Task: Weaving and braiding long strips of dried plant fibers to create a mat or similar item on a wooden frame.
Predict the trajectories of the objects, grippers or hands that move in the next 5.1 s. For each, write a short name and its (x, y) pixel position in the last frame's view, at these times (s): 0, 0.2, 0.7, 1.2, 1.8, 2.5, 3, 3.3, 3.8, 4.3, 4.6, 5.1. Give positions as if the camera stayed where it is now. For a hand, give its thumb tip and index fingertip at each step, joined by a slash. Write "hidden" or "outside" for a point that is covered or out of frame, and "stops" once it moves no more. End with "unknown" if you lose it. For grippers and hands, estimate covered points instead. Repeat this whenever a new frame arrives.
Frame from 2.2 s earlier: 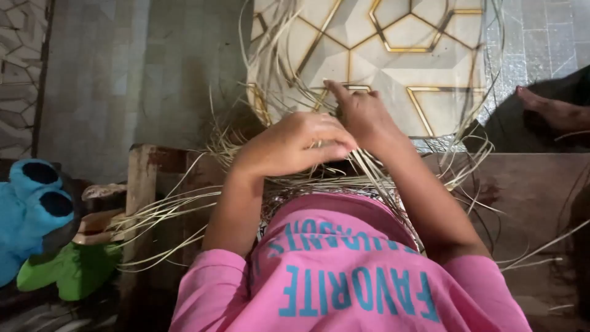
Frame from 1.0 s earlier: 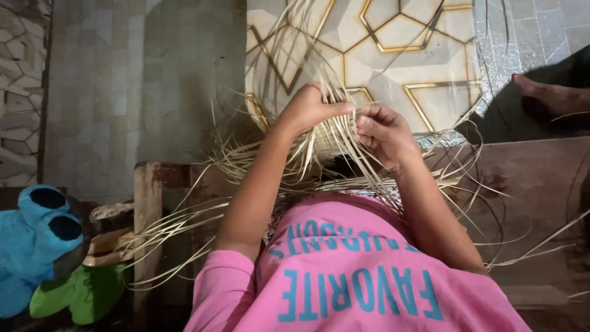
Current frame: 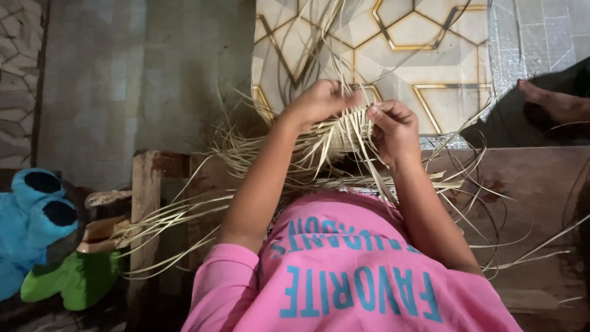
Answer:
partly woven fiber piece: (345, 129) (343, 135) (349, 131) (351, 158) (344, 135) stops
bundle of loose fiber strips: (194, 208) (194, 208) (194, 208) (194, 208) (208, 208) (263, 193) (290, 192) (288, 219) (286, 231) (282, 231) (285, 231) (277, 231)
left hand: (355, 100)/(343, 105) (360, 113)/(349, 112) (350, 93)/(331, 96) (380, 174)/(377, 127) (249, 204)/(253, 205) (366, 195)/(371, 177) (392, 204)/(391, 209) (349, 195)/(364, 196) (359, 201)/(364, 209) (362, 199)/(366, 216) (350, 179)/(370, 169) (346, 167)/(360, 161)
right hand: (369, 108)/(373, 111) (369, 107)/(372, 108) (389, 121)/(393, 107) (394, 136)/(399, 126) (372, 218)/(355, 200) (423, 180)/(405, 170) (423, 165)/(416, 162) (429, 211)/(416, 210) (398, 179)/(396, 163) (408, 172)/(408, 170) (394, 174)/(398, 175) (376, 179)/(380, 184)

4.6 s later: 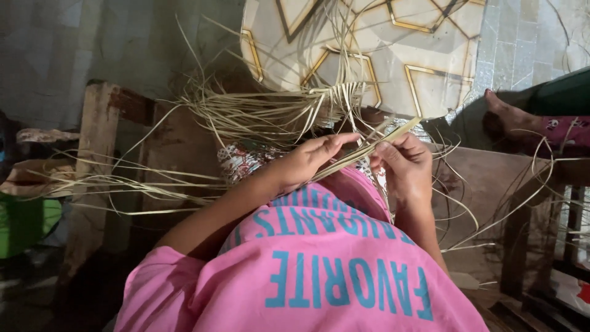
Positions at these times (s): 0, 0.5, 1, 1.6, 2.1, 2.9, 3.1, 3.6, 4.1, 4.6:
bundle of loose fiber strips: (267, 183) (257, 182) (249, 185) (247, 184) (260, 186) (254, 181) (254, 181) (253, 182) (239, 173) (239, 174)
left hand: (340, 140)/(360, 135) (336, 130)/(349, 128) (338, 153)/(337, 139) (325, 140)/(325, 133) (334, 174)/(336, 155) (341, 170)/(338, 159) (338, 157)/(334, 148) (349, 168)/(349, 150) (343, 138)/(346, 124) (338, 136)/(335, 127)
right hand: (380, 144)/(383, 146) (362, 148)/(364, 153) (362, 146)/(361, 153) (386, 145)/(382, 143) (363, 183)/(359, 187) (383, 150)/(384, 149) (381, 153)/(385, 154) (380, 152)/(383, 152) (349, 156)/(356, 149) (361, 151)/(368, 148)

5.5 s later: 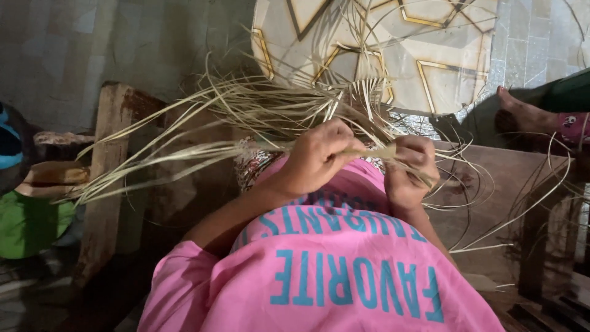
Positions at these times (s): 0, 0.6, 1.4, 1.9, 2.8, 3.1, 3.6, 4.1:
bundle of loose fiber strips: (254, 146) (251, 134) (251, 148) (245, 146) (221, 118) (153, 163) (108, 203) (108, 203)
long pale fiber strip: hidden hidden hidden hidden (378, 127) (351, 129) (353, 145) (379, 127)
left hand: (360, 155)/(364, 147) (357, 166)/(364, 159) (350, 128)/(345, 124) (350, 138)/(346, 126) (306, 158)/(298, 163) (232, 189)/(235, 192) (261, 195)/(255, 200) (347, 134)/(349, 128)
right hand: (381, 152)/(390, 153) (369, 181)/(374, 175) (360, 140)/(370, 143) (354, 146)/(352, 125) (425, 115)/(426, 118) (438, 118)/(437, 120) (408, 125)/(408, 133) (453, 110)/(446, 115)

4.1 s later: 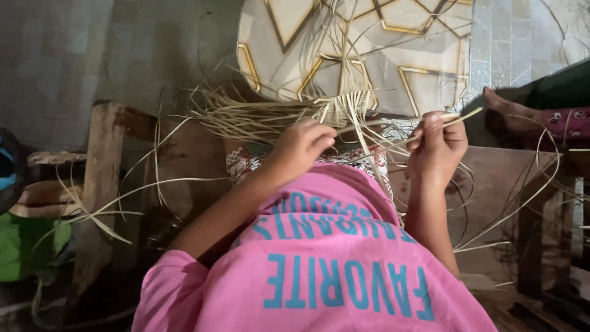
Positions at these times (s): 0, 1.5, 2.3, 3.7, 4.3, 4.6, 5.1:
long pale fiber strip: (364, 134) (376, 143) (344, 129) (342, 151) (361, 137) (358, 166) (332, 203)
left hand: (334, 142)/(335, 136) (363, 141)/(366, 131) (358, 135)/(356, 139) (312, 172)/(307, 185) (340, 158)/(337, 166) (330, 161)/(323, 170) (303, 194)/(306, 203)
right hand: (434, 114)/(428, 119) (453, 94)/(438, 99) (363, 140)/(356, 130) (486, 82)/(480, 92) (381, 132)/(375, 120) (346, 155)/(342, 151) (432, 108)/(425, 106)

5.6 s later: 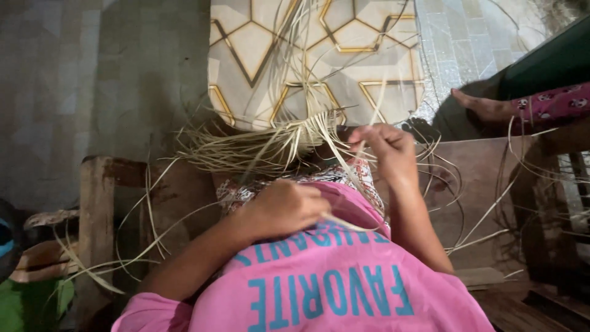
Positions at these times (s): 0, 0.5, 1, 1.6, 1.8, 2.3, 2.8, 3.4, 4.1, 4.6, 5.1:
long pale fiber strip: (332, 219) (338, 176) (291, 205) (343, 143) (324, 134) (360, 125) (408, 128) (357, 123) (364, 116) (365, 117) (368, 119)
left hand: (322, 214)/(324, 212) (311, 172)/(317, 172) (235, 229)/(248, 239) (311, 151)/(310, 157) (311, 138)/(310, 141) (306, 138)/(301, 139) (151, 91)/(137, 49) (327, 128)/(330, 124) (358, 114)/(362, 113) (358, 116)/(360, 109) (363, 116)/(358, 116)
right hand: (360, 126)/(349, 132) (369, 137)/(366, 136) (449, 116)/(432, 111) (374, 146)/(380, 115) (355, 152)/(342, 143) (413, 115)/(412, 129) (469, 110)/(467, 128) (393, 107)/(397, 108) (377, 114)/(379, 108) (376, 119)/(383, 111) (369, 116)/(372, 120)

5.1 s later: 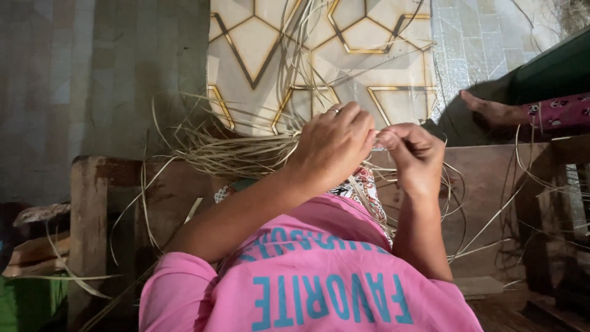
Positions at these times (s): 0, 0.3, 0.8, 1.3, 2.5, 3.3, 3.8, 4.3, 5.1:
long pale fiber strip: (376, 135) (368, 120) (347, 120) (396, 146) (455, 165) (365, 142) (392, 169) (375, 162) (355, 113)
left hand: (371, 133)/(365, 132) (328, 108)/(326, 100) (277, 113)/(275, 111) (360, 148)/(358, 149) (398, 172)/(392, 183) (238, 123)/(262, 87) (389, 167)/(391, 169) (367, 160)/(367, 162) (343, 118)/(339, 127)
right hand: (377, 131)/(379, 135) (423, 137)/(424, 140) (470, 146)/(467, 148) (499, 147)/(497, 144) (434, 155)/(425, 161) (447, 160)/(444, 170) (404, 166)/(406, 158) (405, 174)/(407, 166) (370, 116)/(377, 113)

